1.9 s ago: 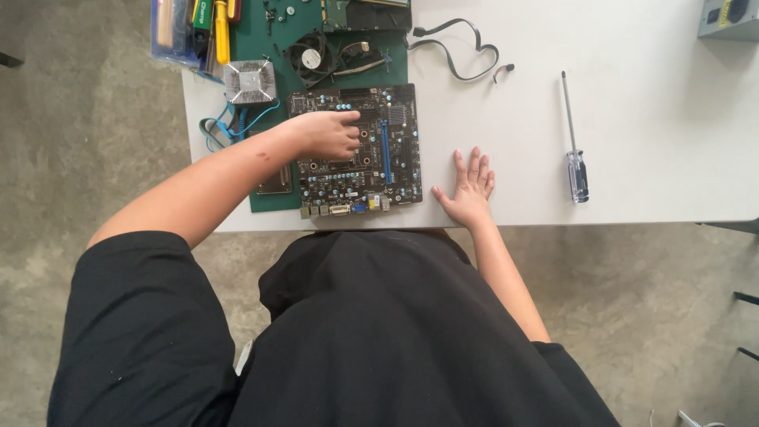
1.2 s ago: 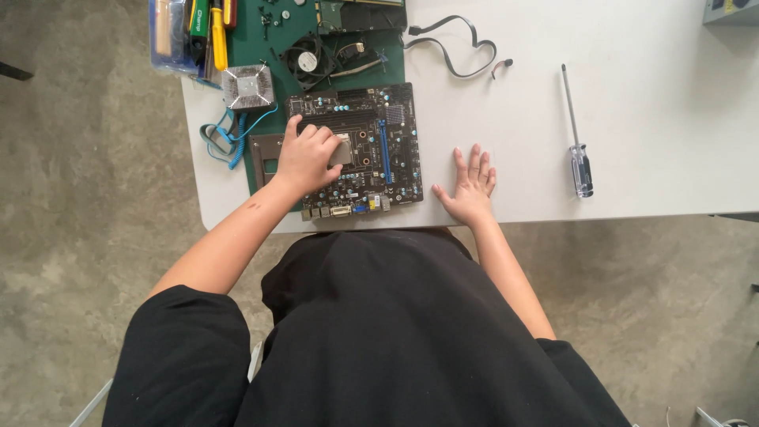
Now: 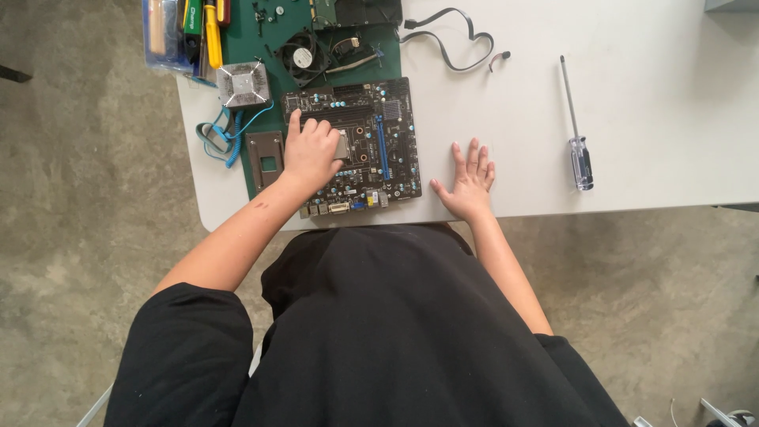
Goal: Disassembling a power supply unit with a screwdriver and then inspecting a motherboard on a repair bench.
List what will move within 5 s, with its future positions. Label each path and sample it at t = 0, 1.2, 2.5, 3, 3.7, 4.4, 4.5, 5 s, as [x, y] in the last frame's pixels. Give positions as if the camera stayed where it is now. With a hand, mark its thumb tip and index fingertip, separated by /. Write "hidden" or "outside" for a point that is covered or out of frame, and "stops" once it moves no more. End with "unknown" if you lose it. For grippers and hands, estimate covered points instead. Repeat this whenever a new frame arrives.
left hand: [338, 164]/[332, 136] [347, 134]/[347, 115] [357, 168]/[350, 141] [373, 191]/[350, 150] [336, 157]/[341, 141] [336, 166]/[336, 141] [337, 168]/[336, 142] [331, 167]/[326, 141]

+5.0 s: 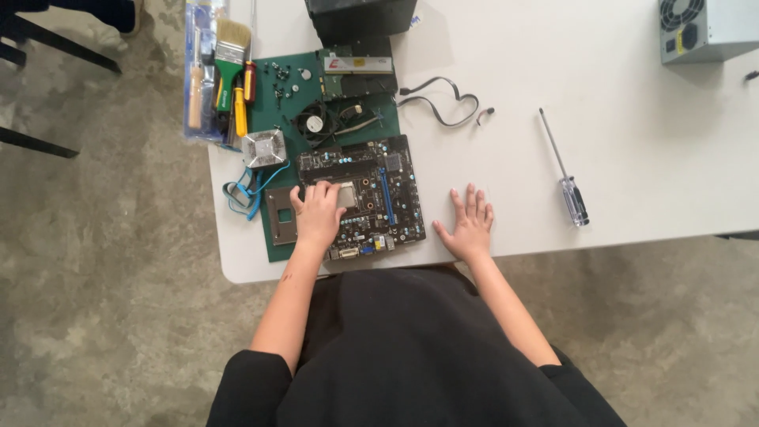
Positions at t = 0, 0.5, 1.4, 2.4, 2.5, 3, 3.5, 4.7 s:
metal cooler backplate: [282, 215] [282, 215] [282, 215] [272, 236] [280, 235] [314, 221] hidden hidden
left hand: [341, 210]/[336, 188] [343, 213]/[339, 194] [304, 245]/[268, 228] [236, 237]/[244, 232] [248, 230]/[256, 227] [293, 205]/[312, 201] [279, 196]/[325, 188] [290, 193]/[327, 185]
right hand: [432, 222]/[452, 189] [436, 222]/[452, 194] [438, 221]/[453, 193] [380, 250]/[380, 247] [383, 247]/[380, 244] [387, 250]/[385, 244] stops

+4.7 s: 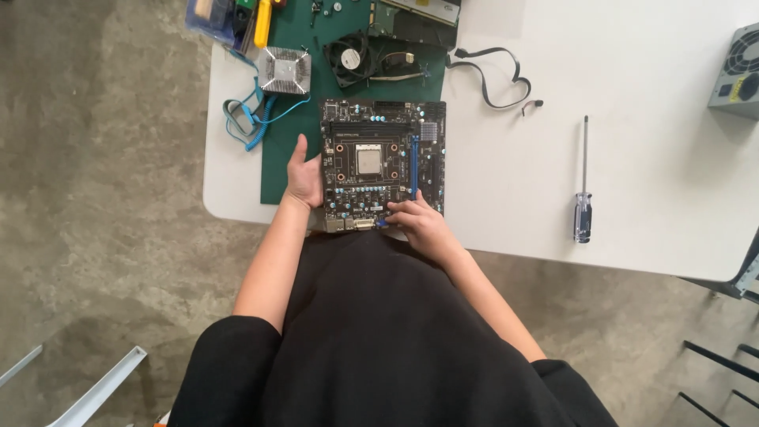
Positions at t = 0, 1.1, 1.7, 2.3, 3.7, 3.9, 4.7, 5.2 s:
black motherboard: [383, 166] [383, 164] [387, 163] [383, 164] [400, 224] [394, 246] [374, 225] [361, 195]
left hand: [300, 135]/[343, 136] [314, 143]/[335, 144] [325, 142]/[345, 146] [317, 144]/[335, 147] [364, 165]/[372, 167] [361, 184]/[366, 187] [379, 164]/[377, 164] [344, 152]/[343, 128]
right hand: [394, 224]/[388, 222] [394, 223]/[387, 221] [396, 220]/[390, 221] [396, 223]/[391, 224] [435, 270]/[414, 239] [426, 296]/[406, 265] [365, 273]/[360, 249] [367, 240]/[362, 216]

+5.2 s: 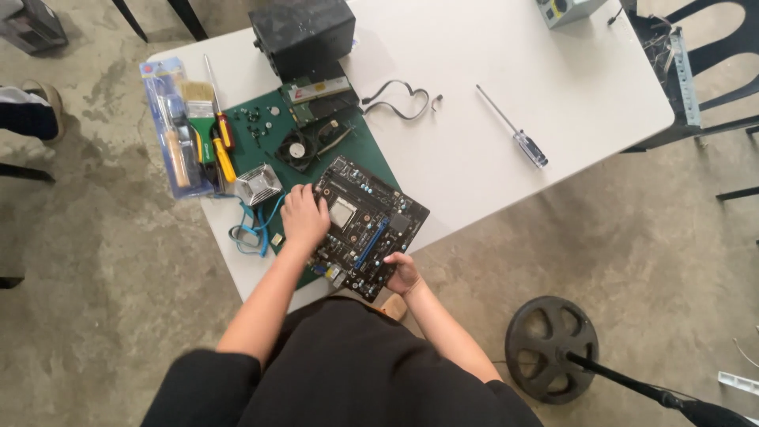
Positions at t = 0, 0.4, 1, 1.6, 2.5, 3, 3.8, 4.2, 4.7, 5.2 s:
black motherboard: [356, 228] [342, 230] [337, 223] [344, 218] stops
clear-handled screwdriver: [516, 132] [516, 132] [516, 132] [516, 132] [516, 132] [516, 132] [516, 132] [444, 85] [432, 94] [432, 94]
black case front panel: [656, 65] [656, 65] [656, 65] [656, 65] [639, 73] [659, 59] outside [697, 28] [511, 78] [487, 87]
small green port board with wires: hidden hidden hidden hidden [623, 120] [644, 104] [750, 71] [714, 69] [540, 124] [512, 137]
left hand: [322, 200]/[310, 185] [354, 235]/[336, 204] [342, 223]/[327, 199] [534, 171]/[529, 143] [582, 147]/[579, 128] [588, 158]/[588, 145] [519, 135]/[507, 121] [467, 115]/[453, 98] [446, 144]/[427, 135] [447, 158]/[431, 147]
right hand: [384, 263]/[369, 249] [362, 254]/[359, 251] [497, 260]/[489, 247] [605, 194]/[601, 183] [648, 136]/[655, 131] [671, 113]/[669, 110] outside [733, 93]/[736, 76] [573, 122]/[571, 114] [545, 138]/[544, 128]

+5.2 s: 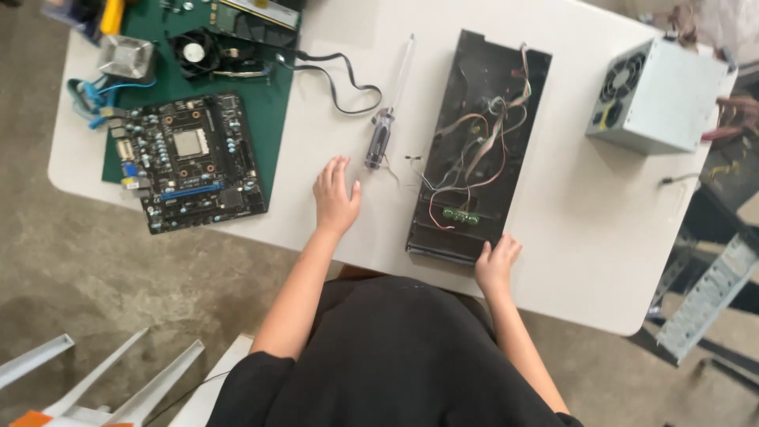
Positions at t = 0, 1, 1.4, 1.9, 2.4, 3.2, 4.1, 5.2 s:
black case front panel: [480, 148] [482, 155] [482, 155] [482, 155] [482, 155] [482, 155] [482, 155] [496, 164]
small green port board with wires: [461, 217] [476, 217] [476, 217] [476, 217] [476, 217] [476, 217] [476, 217] [491, 223]
small screws: hidden hidden hidden hidden hidden outside [188, 55] hidden
left hand: [357, 182]/[349, 159] [179, 101]/[171, 85] [166, 89]/[151, 65] [162, 78]/[150, 65] [184, 17]/[183, 9] outside [203, 61]/[203, 62] [360, 188]/[364, 164]
right hand: [488, 244]/[496, 234] [374, 199]/[372, 178] [336, 188]/[332, 168] [339, 187]/[336, 170] [340, 190]/[340, 174] [342, 192]/[342, 176] [342, 189]/[343, 175] [450, 250]/[441, 236]

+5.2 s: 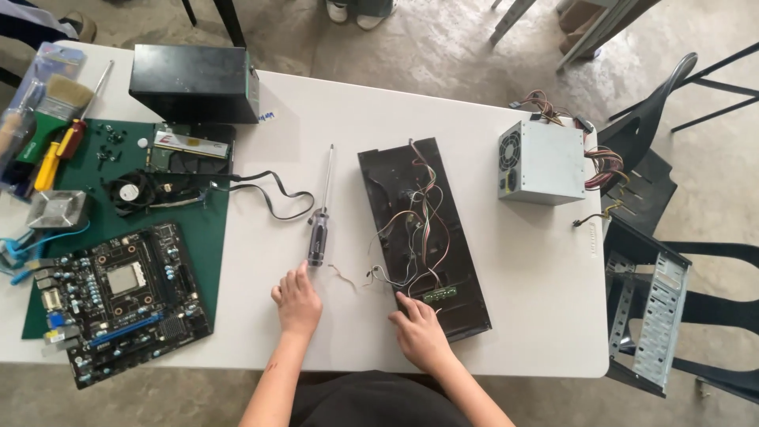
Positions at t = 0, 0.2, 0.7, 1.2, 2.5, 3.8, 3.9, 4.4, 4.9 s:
black case front panel: [425, 240] [432, 243] [442, 252] stops
small green port board with wires: [439, 293] [455, 295] [467, 298] [463, 293] [465, 284] [452, 281] [441, 261] [440, 266] [438, 259]
left hand: [305, 287]/[304, 263] [304, 284]/[302, 265] [308, 283]/[304, 278] [341, 219]/[339, 207] [464, 283]/[463, 277] [446, 283]/[447, 276] [437, 260]/[436, 255] [436, 273]/[436, 270] [432, 272]/[429, 257]
right hand: [404, 330]/[393, 318] [430, 342]/[416, 329] [450, 348]/[445, 343] [523, 333]/[541, 323] [527, 336]/[538, 326] [495, 321]/[515, 311] stops

